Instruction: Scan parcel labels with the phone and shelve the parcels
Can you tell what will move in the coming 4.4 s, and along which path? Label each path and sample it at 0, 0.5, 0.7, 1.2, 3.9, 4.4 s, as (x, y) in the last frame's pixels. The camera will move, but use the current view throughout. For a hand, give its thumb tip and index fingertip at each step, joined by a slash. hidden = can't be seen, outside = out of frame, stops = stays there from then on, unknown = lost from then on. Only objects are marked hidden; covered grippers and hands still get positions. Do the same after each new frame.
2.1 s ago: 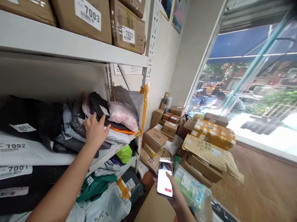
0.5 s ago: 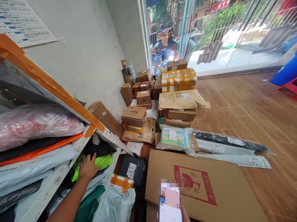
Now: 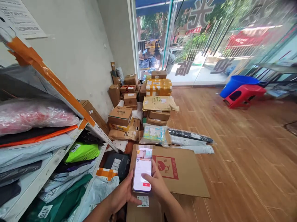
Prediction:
smartphone: (143, 170) (146, 182) (146, 187) (149, 193) (121, 159) (109, 160)
left hand: (132, 170)/(144, 167) (137, 177)/(141, 166) (135, 181)/(142, 169) (138, 190)/(146, 176) (79, 151)/(80, 150) (81, 151)/(86, 148)
right hand: (141, 174)/(144, 160) (146, 181)/(147, 169) (153, 191)/(149, 174) (155, 207)/(150, 176) (124, 156)/(123, 155) (109, 155)/(108, 155)

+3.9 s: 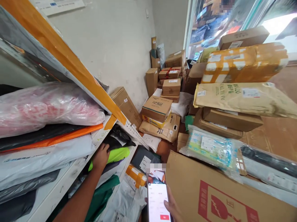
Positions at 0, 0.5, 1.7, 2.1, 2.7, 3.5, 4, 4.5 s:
smartphone: (158, 196) (138, 189) (115, 162) (115, 163) (122, 167) hidden hidden hidden
small black plastic parcel: (117, 138) (118, 138) (118, 138) (115, 142) (112, 147) (114, 145) (118, 144) (119, 142)
left hand: (107, 150)/(108, 148) (109, 149)/(114, 148) (111, 154)/(112, 150) unknown
right hand: (165, 199)/(159, 181) (139, 183)/(137, 173) (119, 153)/(115, 153) (119, 153)/(115, 154) (123, 182)/(123, 158) unknown

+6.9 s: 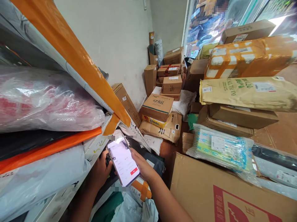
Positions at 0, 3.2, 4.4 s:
small black plastic parcel: (111, 154) (120, 156) (120, 156)

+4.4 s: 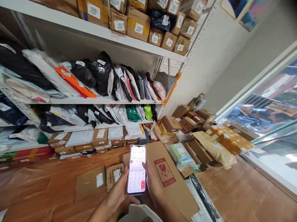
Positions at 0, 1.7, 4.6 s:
smartphone: (137, 170) (158, 182) (144, 182)
left hand: (129, 168)/(130, 160) (156, 192)/(153, 172) (125, 178)/(122, 177)

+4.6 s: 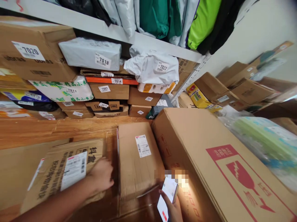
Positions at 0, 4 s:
smartphone: (167, 199) outside
left hand: (112, 182)/(107, 176) outside/(101, 211)
right hand: (163, 190)/(164, 187) outside/(124, 180)

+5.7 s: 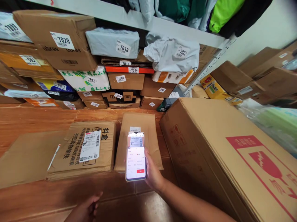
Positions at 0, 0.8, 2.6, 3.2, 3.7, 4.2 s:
smartphone: (136, 156) (136, 157) (102, 207) (87, 192) (88, 189) (90, 188)
left hand: (100, 195)/(100, 194) (100, 195)/(100, 193) (60, 169)/(66, 167) (62, 183)/(67, 184) (65, 183)/(68, 183) unknown
right hand: (145, 148)/(137, 144) (142, 155)/(137, 147) outside/(99, 194) (89, 197)/(92, 169) (88, 194)/(93, 166) (90, 206)/(94, 168)

